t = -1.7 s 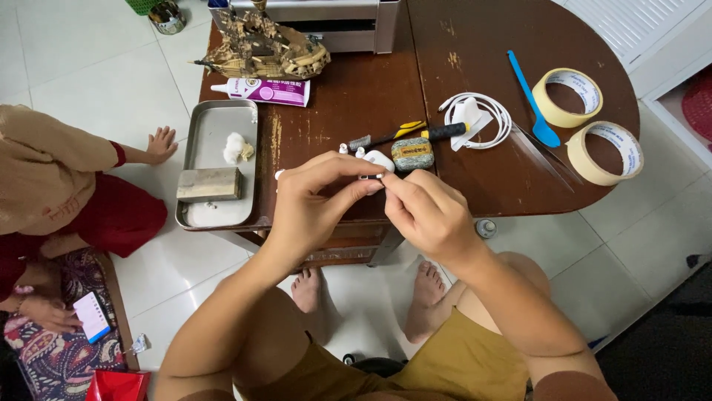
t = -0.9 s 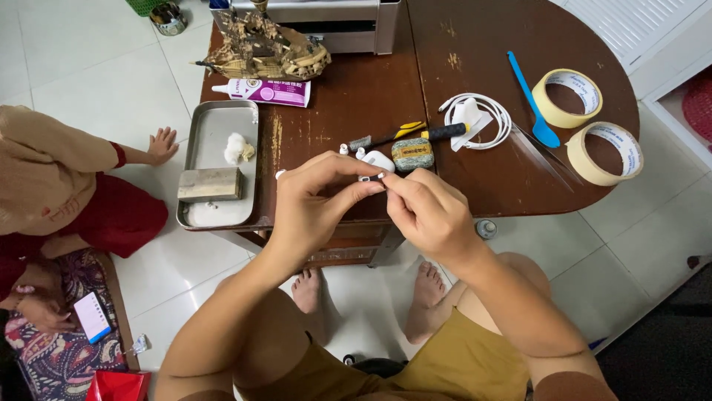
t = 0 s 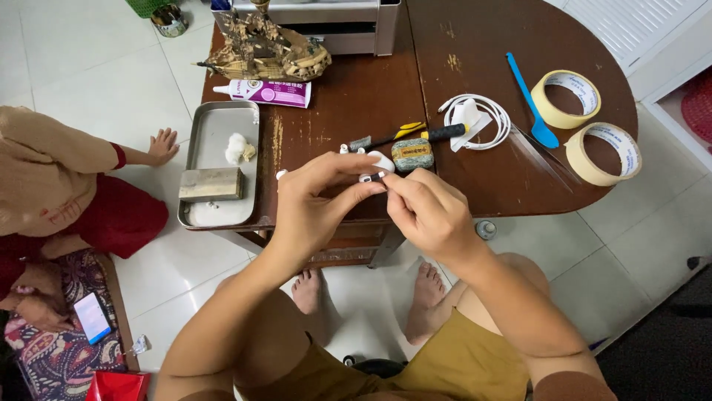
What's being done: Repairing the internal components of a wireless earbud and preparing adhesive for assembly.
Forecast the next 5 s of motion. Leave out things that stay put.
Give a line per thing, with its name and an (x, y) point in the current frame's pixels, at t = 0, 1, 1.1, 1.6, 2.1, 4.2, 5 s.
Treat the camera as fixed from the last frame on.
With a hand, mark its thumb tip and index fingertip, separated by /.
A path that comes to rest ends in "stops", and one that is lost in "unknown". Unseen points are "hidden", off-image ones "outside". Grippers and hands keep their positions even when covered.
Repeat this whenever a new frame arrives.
opened white earbud with black internals: (373, 177) (368, 171) (370, 171) (365, 168) (346, 170) hidden hidden
left hand: (384, 187)/(381, 161) (377, 178)/(372, 164) (376, 179)/(371, 164) (371, 175)/(368, 160) (344, 181)/(341, 167) (421, 155)/(393, 156) (390, 270)/(362, 256)
right hand: (398, 175)/(381, 174) (385, 177)/(380, 174) (389, 178)/(382, 170) (410, 166)/(408, 140) (654, 251)/(654, 226) (550, 282)/(544, 282) (551, 292)/(543, 292)

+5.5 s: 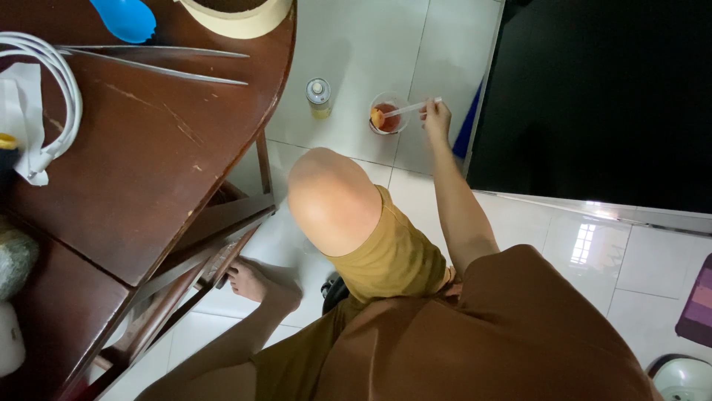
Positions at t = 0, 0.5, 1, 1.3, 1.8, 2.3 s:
blue plastic spoon: (113, 7) (113, 7) (113, 7) (113, 7) (113, 7) outside
translucent drinking straw: (407, 108) (406, 109) (407, 112) (402, 114) (413, 160) hidden
left hand: (277, 246)/(246, 259) (277, 264)/(261, 269) (266, 264)/(257, 267) (271, 266)/(263, 274) outside outside
right hand: (431, 99)/(424, 103) (430, 100)/(420, 104) (433, 101)/(422, 103) (421, 101)/(416, 106) (480, 78)/(486, 62) outside

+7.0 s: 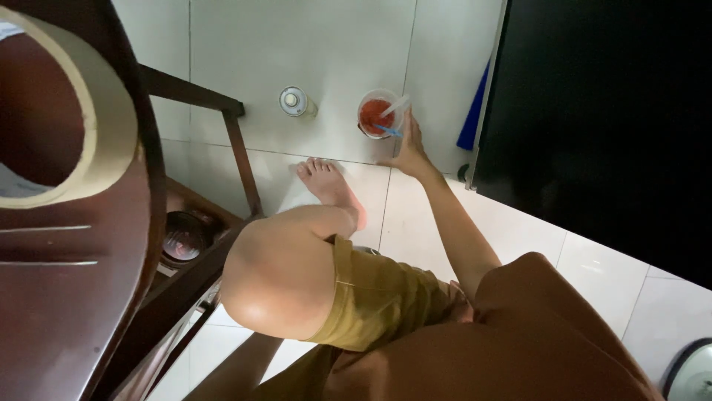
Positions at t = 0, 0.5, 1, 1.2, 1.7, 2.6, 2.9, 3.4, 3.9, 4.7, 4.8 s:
blue plastic spoon: (387, 130) (387, 130) (393, 148) hidden hidden outside outside hidden hidden hidden hidden
clear plastic cup of red drink: (379, 115) (381, 128) (390, 132) (400, 150) (399, 148) (410, 313) outside outside outside outside outside
translucent drinking straw: (394, 107) (394, 107) hidden hidden hidden (419, 379) outside outside outside outside outside
right hand: (374, 163)/(410, 107) (379, 170)/(409, 115) (393, 125)/(395, 110) (393, 152)/(394, 133) (387, 158)/(386, 115) (471, 352)/(307, 328) outside outside outside outside outside

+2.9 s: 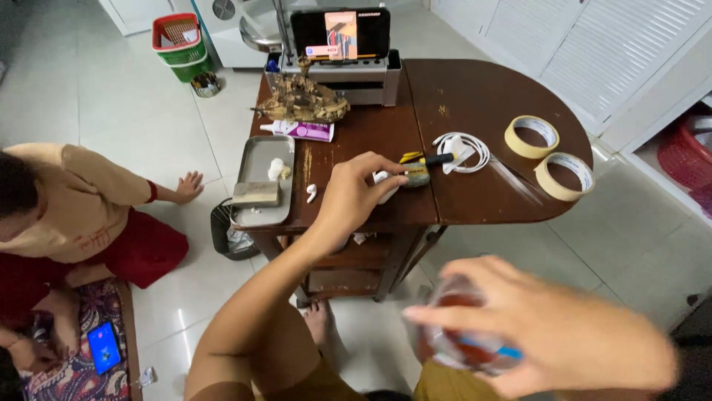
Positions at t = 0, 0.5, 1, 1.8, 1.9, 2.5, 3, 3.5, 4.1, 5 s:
opened white earbud with black internals: (403, 174) (398, 184) (398, 188) (397, 189) (397, 189) (399, 192) (398, 193) (399, 195) (401, 194) (392, 189)
blue plastic spoon: (489, 348) (397, 239) (394, 242) (403, 248) (403, 248) (404, 243) (405, 256) (400, 253) (408, 250) hidden
clear plastic cup of red drink: (465, 331) (400, 271) (396, 273) (401, 280) (400, 281) (396, 278) (395, 297) (397, 297) (400, 290) (599, 325)
translucent drinking straw: (597, 302) (520, 284) (410, 258) (413, 261) (413, 262) (413, 257) (414, 287) (416, 286) hidden hidden
left hand: (401, 183)/(399, 174) (397, 193)/(398, 182) (397, 197)/(399, 186) (396, 199)/(397, 187) (396, 199)/(398, 187) (398, 202)/(399, 189) (397, 203)/(397, 192) (398, 204)/(398, 192) (398, 204)/(400, 192) (390, 198)/(390, 187)
right hand: (495, 382)/(415, 312) (409, 295)/(345, 295) (407, 298)/(347, 298) (397, 307)/(349, 291) (396, 309)/(350, 290) (398, 299)/(354, 284) (412, 312)/(402, 292) (413, 309)/(396, 274) (406, 312)/(383, 273) (627, 362)/(619, 287)

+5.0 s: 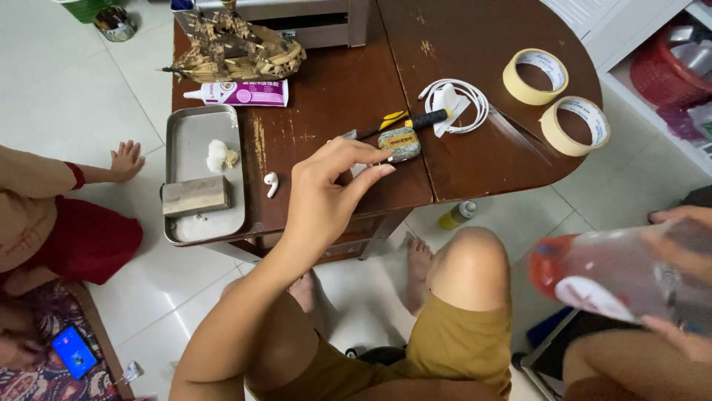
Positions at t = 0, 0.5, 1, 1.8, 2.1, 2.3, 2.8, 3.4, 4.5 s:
opened white earbud with black internals: (388, 160) (399, 172) (378, 172) (393, 162) (379, 164) (370, 159) (369, 138) (346, 129) (351, 150)
clear plastic cup of red drink: (612, 278) (559, 286) (498, 285) (507, 272) hidden hidden hidden hidden hidden
left hand: (387, 173)/(386, 158) (395, 185)/(396, 169) (376, 180)/(375, 164) (391, 171)/(390, 159) (383, 170)/(383, 158) (372, 164)/(371, 152) (375, 146)/(370, 131) (352, 140)/(349, 125) (357, 163)/(350, 148)
right hand: (639, 313)/(642, 242) (565, 284)/(587, 253) (495, 278)/(512, 269) (500, 268)/(525, 252) (511, 301)/(504, 300) (520, 312)/(520, 293) (403, 116)/(375, 81) (413, 128)/(406, 133) (376, 155)/(371, 141)

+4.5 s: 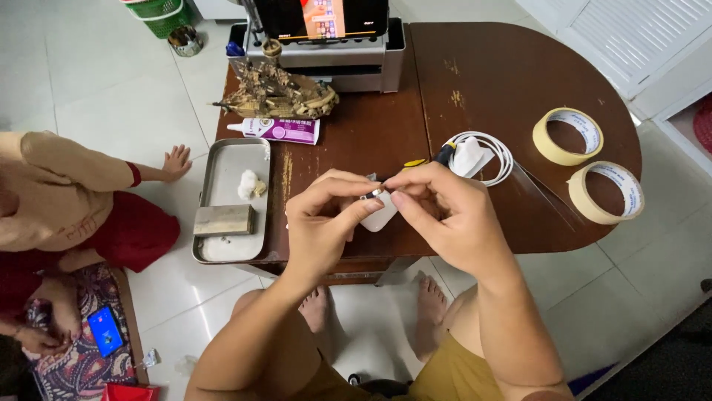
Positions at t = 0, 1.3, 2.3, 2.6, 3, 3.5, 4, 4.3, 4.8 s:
opened white earbud with black internals: (373, 194) (377, 197) (385, 202) (386, 203) (384, 206) (384, 208) (387, 208) (388, 207) (395, 211)
left hand: (378, 205)/(372, 191) (391, 206)/(379, 184) (394, 210)/(393, 193) (391, 214)/(390, 196) (392, 216)/(389, 201) (391, 215)/(389, 202) (393, 217)/(392, 203) (395, 213)/(395, 201) (398, 220)/(393, 210)

